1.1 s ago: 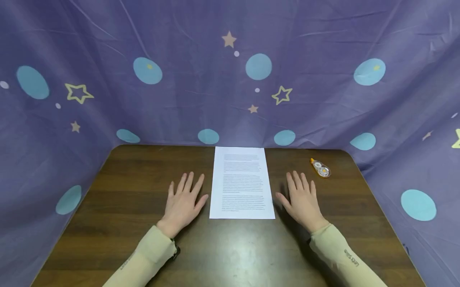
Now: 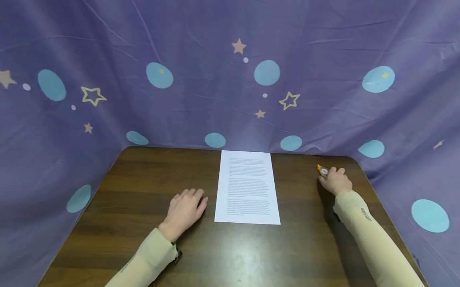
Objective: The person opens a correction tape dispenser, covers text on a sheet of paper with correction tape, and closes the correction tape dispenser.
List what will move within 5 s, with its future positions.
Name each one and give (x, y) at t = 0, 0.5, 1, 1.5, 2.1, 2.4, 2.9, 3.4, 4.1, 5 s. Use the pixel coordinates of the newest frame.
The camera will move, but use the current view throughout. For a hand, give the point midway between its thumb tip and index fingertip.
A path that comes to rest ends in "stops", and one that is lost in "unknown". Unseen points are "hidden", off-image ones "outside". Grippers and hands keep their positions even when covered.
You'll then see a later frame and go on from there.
orange correction tape dispenser: (323, 171) (323, 172) (315, 174) (299, 176) (275, 187) (268, 189) (259, 193) (260, 192) (260, 191) (269, 189)
left hand: (199, 198) (201, 198) (199, 199) (199, 201) (205, 207) (219, 207) (243, 195) (243, 196) (248, 199) (223, 177)
right hand: (322, 176) (322, 178) (312, 177) (297, 178) (273, 189) (265, 191) (258, 194) (258, 193) (256, 193) (263, 190)

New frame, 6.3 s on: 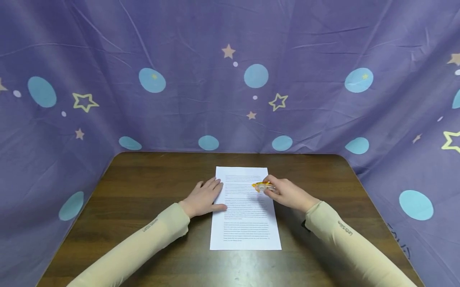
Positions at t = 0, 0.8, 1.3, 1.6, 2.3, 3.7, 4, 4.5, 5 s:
orange correction tape dispenser: (263, 187) (240, 171) (232, 170) (231, 170) (230, 171) (237, 170) (240, 170) (245, 170) (249, 171)
left hand: (219, 195) (220, 184) stops
right hand: (258, 189) (234, 174) (226, 174) (225, 174) (225, 173) (232, 173) (235, 174) (241, 174) (244, 174)

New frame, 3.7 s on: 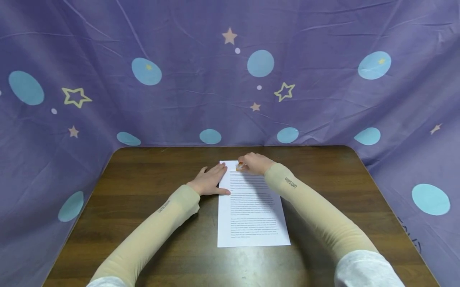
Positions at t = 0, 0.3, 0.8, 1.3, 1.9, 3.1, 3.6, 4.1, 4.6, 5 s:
orange correction tape dispenser: (241, 166) (244, 166) (249, 166) (254, 166) (261, 166) (271, 166) (271, 167) (253, 165) (248, 167) (248, 166)
right hand: (236, 169) (239, 169) (245, 169) (248, 169) (256, 169) (266, 169) (265, 169) (248, 169) (242, 171) (243, 170)

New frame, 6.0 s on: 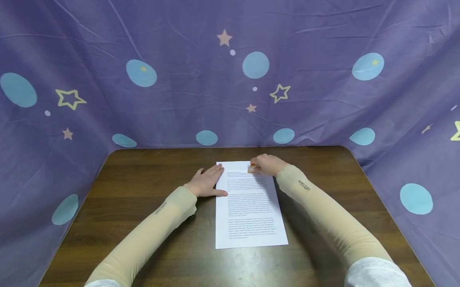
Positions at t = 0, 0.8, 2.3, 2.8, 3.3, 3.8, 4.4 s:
orange correction tape dispenser: (253, 167) (262, 168) (267, 168) (250, 169) (242, 169) (233, 170) (231, 170)
right hand: (248, 171) (257, 170) (262, 171) (245, 173) (237, 172) (228, 173) (226, 174)

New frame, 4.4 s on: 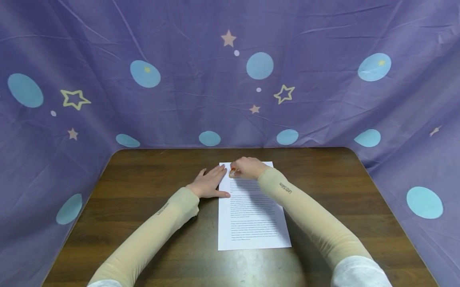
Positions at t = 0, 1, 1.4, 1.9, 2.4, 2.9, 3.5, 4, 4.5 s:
orange correction tape dispenser: (234, 171) (240, 171) (245, 171) (254, 171) (262, 171) (268, 171) (274, 171) (275, 173) (256, 172)
right hand: (229, 175) (237, 174) (242, 175) (249, 175) (258, 175) (263, 174) (269, 174) (269, 174) (250, 176)

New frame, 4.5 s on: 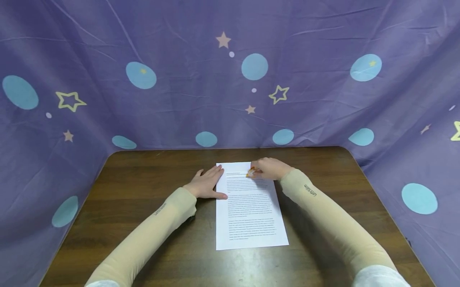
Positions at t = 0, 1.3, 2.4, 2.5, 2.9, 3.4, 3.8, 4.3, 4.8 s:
orange correction tape dispenser: (252, 171) (236, 173) (243, 173) (245, 173) (253, 172) (260, 172) (263, 172) (265, 172) (266, 166)
right hand: (247, 175) (231, 177) (238, 177) (240, 177) (248, 177) (255, 175) (260, 175) (261, 175) (260, 169)

